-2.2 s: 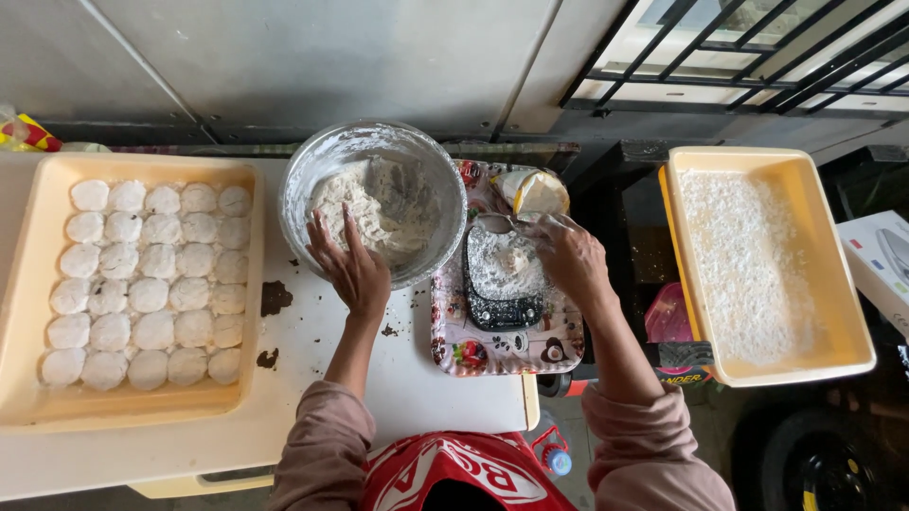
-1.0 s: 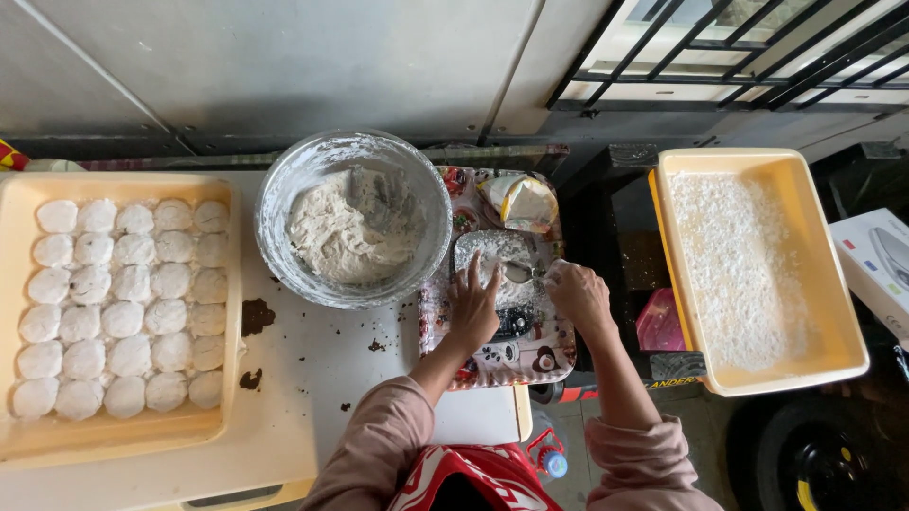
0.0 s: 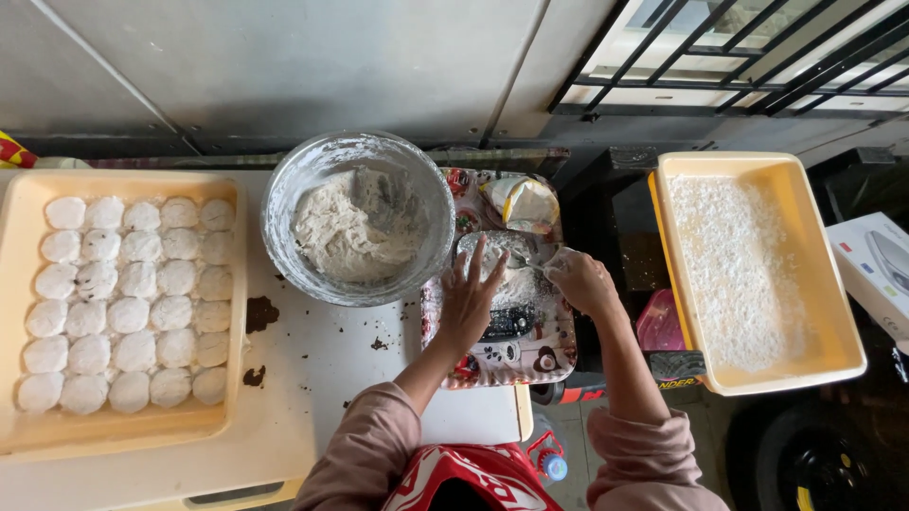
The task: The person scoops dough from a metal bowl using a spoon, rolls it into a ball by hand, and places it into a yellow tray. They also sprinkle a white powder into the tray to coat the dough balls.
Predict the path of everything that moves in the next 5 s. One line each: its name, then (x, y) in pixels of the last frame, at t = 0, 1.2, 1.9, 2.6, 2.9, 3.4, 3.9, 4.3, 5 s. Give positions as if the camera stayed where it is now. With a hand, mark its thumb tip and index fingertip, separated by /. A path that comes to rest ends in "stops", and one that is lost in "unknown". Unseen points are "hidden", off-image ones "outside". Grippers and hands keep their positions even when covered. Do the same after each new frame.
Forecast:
metal spoon: (533, 264) (392, 255) stops
left hand: (475, 294)/(504, 256) (336, 248)/(329, 228) (338, 249)/(330, 230) (338, 247)/(331, 229) (339, 247)/(330, 230) (340, 248)/(330, 228) (395, 249)/(393, 224) (376, 251)/(377, 235) (403, 267)/(407, 247)
right hand: (547, 272)/(552, 267) (505, 215)/(512, 204) (520, 213)/(522, 212) (487, 282)/(485, 260) (502, 269)/(507, 255) (487, 275)/(490, 263) (489, 273)/(507, 254) (493, 265)/(507, 261) (493, 282)/(492, 267)

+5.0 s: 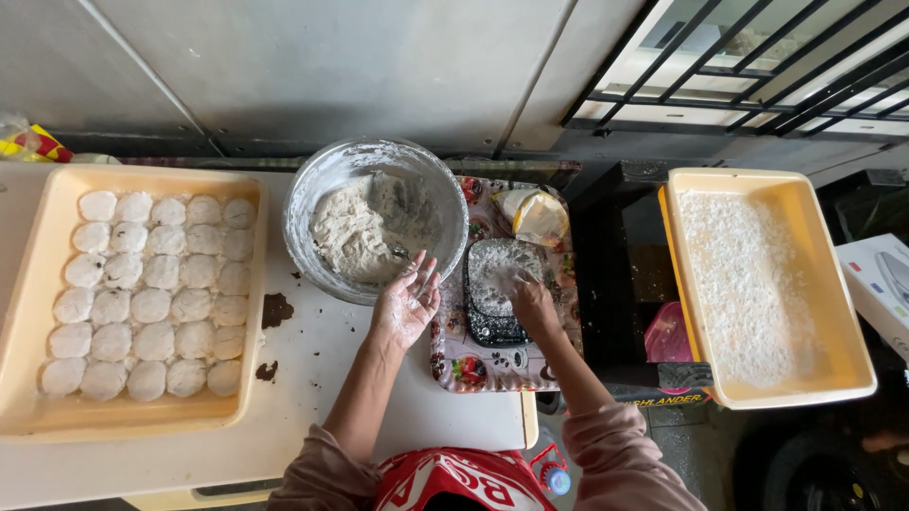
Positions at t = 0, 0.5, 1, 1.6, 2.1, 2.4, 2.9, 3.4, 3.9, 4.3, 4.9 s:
flour-coated dough ball: (517, 282) (526, 276) (527, 269) (518, 270) (464, 264) (462, 266) (465, 266) (484, 269) (461, 269) (470, 267) (459, 268)
left hand: (416, 273)/(421, 253) (418, 269)/(423, 250) (421, 268)/(425, 249) (433, 268)/(438, 249) (451, 233)/(472, 236) (454, 236)/(477, 217) (454, 227)/(475, 228) (439, 233)/(473, 230) (425, 240)/(468, 233) (426, 239)/(470, 240) (424, 214)/(475, 204)
right hand: (502, 292)/(502, 277) (552, 249)/(529, 260) (554, 244)/(525, 239) (539, 244)/(518, 247) (507, 236)/(489, 247) (468, 299)/(470, 273) (476, 297)/(473, 270) (505, 236)/(481, 248) (450, 288)/(450, 250) (451, 286)/(464, 247) (456, 304)/(462, 253)

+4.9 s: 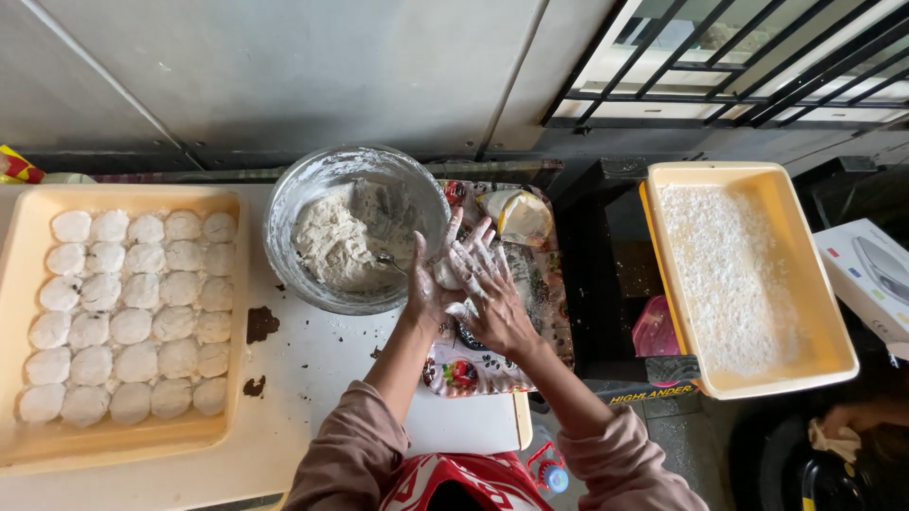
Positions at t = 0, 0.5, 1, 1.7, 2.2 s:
flour-coated dough ball: (449, 273) (451, 274) (479, 271) (521, 272) (692, 201)
left hand: (411, 220)/(462, 208) (410, 230)/(454, 220) (439, 238)/(449, 234) (458, 233)/(465, 227) (461, 229)/(480, 226)
right hand: (447, 309)/(451, 258) (456, 314)/(459, 263) (512, 257)/(485, 261) (534, 245)/(517, 250) (698, 194)/(702, 187)

